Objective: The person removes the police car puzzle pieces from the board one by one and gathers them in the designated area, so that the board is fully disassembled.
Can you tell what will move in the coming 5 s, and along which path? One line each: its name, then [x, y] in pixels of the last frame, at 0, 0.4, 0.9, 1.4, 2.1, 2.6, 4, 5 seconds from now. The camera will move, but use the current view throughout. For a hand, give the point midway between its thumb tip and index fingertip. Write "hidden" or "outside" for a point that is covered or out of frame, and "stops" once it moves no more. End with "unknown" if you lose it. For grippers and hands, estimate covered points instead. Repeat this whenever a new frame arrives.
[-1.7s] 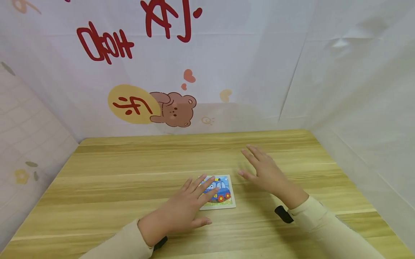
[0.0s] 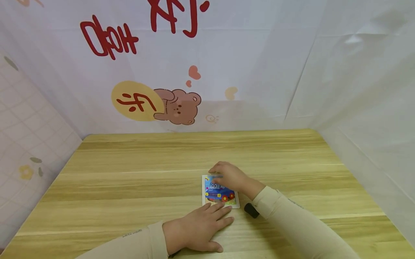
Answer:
light blue corner puzzle piece: [209, 180] [209, 180] [208, 180] [208, 181] [208, 181] [208, 181] [234, 172] [248, 179]
right hand: [210, 179] [208, 181] [207, 181] [207, 181] [206, 181] [206, 180] [234, 170] [246, 178]

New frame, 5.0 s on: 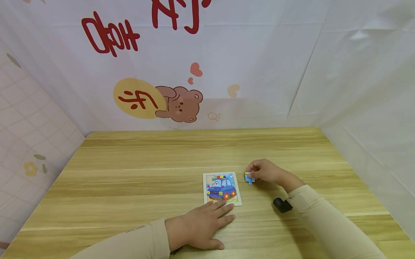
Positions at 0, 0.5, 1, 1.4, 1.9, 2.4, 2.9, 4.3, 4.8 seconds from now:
right hand: [248, 176] [249, 177] [249, 179] [248, 179] [246, 173] [233, 170] [222, 174] [217, 179] [217, 179]

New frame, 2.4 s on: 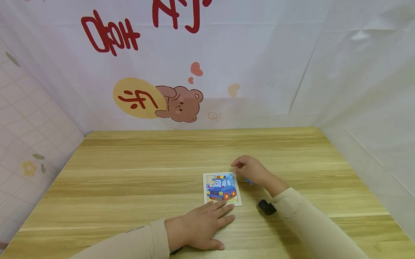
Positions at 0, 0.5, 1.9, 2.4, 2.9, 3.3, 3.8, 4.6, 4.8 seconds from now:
right hand: [234, 171] [222, 174] [217, 180] stops

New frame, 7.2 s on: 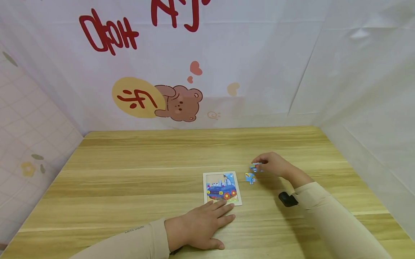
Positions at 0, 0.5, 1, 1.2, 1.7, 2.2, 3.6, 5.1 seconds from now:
puzzle piece with siren lights: [256, 168] [263, 171] [266, 174] stops
right hand: [256, 167] [263, 171] [266, 175] [266, 176] [266, 178] [266, 178] [266, 178] [229, 176]

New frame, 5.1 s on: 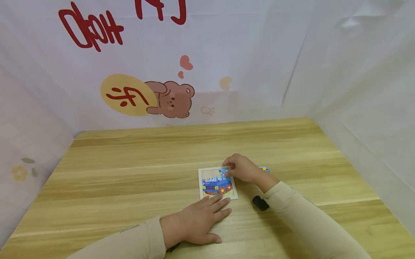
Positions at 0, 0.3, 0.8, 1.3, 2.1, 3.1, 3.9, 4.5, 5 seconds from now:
blue corner puzzle piece with white cloud: [224, 172] [223, 172] [224, 172] [224, 171] [226, 166] [259, 159] [274, 163] [278, 168] [279, 168]
right hand: [224, 172] [221, 174] [223, 175] [224, 172] [227, 165] [259, 157] [274, 161] [279, 166] [279, 168]

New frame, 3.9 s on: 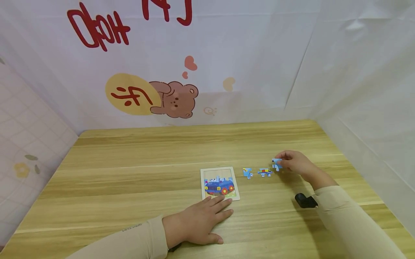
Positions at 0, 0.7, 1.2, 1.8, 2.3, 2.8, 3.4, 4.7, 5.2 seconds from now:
right hand: [277, 162] [281, 168] [281, 169] [280, 169] [280, 169] [280, 163] [260, 158] [213, 176] [207, 181]

